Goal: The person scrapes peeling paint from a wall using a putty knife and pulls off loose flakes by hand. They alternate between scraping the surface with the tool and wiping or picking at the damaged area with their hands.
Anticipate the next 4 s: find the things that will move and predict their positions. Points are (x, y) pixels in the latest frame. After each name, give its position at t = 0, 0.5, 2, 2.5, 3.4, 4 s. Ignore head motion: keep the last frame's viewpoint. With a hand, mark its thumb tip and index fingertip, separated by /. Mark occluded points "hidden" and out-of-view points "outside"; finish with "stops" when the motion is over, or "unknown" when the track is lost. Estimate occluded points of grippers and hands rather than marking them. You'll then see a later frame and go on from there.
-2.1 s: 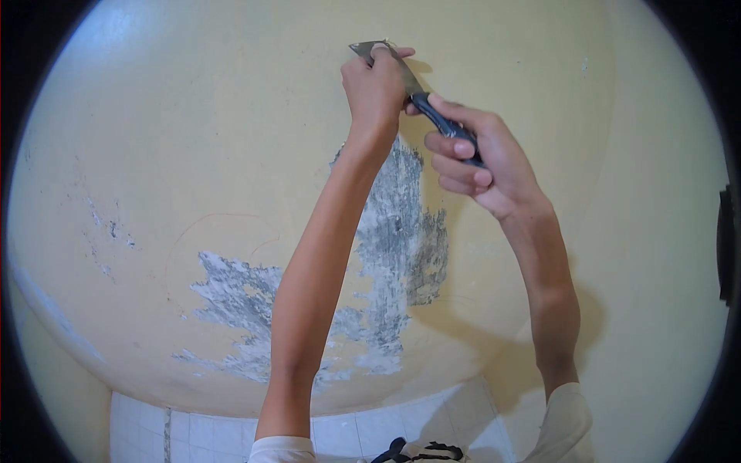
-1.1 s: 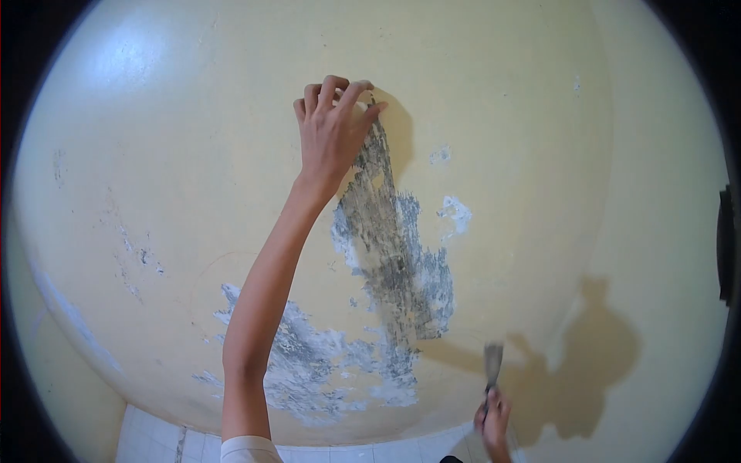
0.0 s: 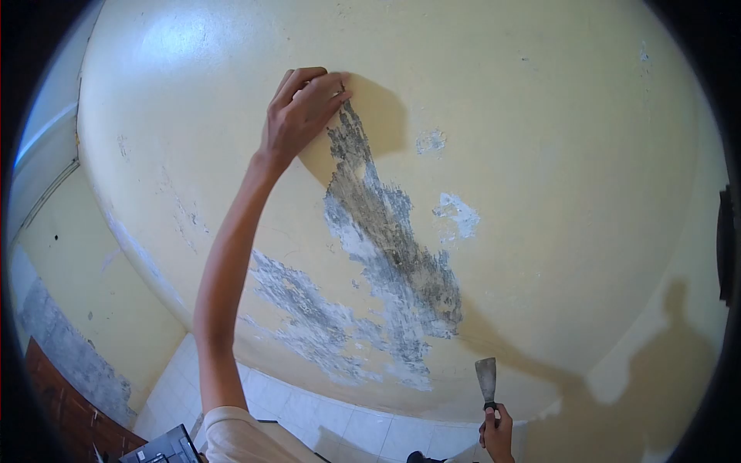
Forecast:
putty knife with dark handle: (489, 396) (482, 384) (456, 380) (349, 393) (320, 366) (322, 366)
left hand: (342, 88)/(343, 75) (346, 82)/(345, 66) (421, 335)/(394, 304) (341, 362)/(350, 371) (324, 351)/(330, 359) (327, 351)/(331, 360)
right hand: (488, 407)/(485, 411) (482, 395)/(479, 398) (457, 400)/(455, 398) (365, 160)/(371, 144) (345, 86)/(369, 86) (344, 86)/(358, 76)

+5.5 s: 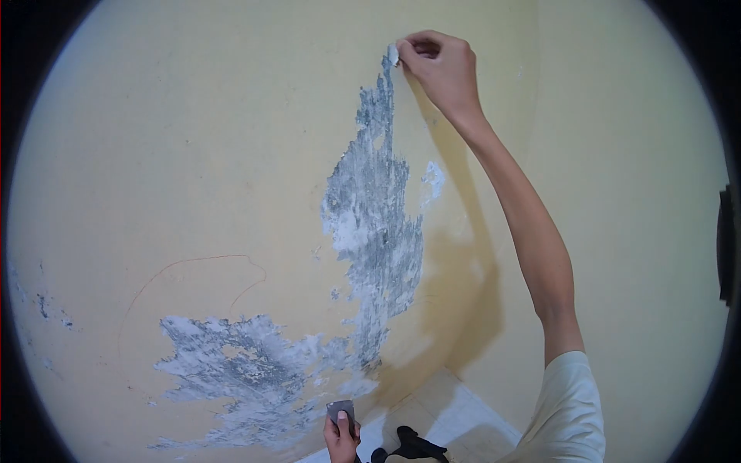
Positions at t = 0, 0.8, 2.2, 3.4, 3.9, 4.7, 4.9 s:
left hand: (339, 412)/(344, 417) (326, 422)/(333, 427) (330, 417)/(336, 421) (331, 411)/(337, 415) (335, 412)/(341, 415) (330, 417)/(337, 421) (327, 419)/(334, 423)
right hand: (391, 43)/(403, 46) (396, 66)/(404, 82) (407, 75)/(407, 67) (399, 74)/(403, 70) (398, 76)/(396, 67) stops

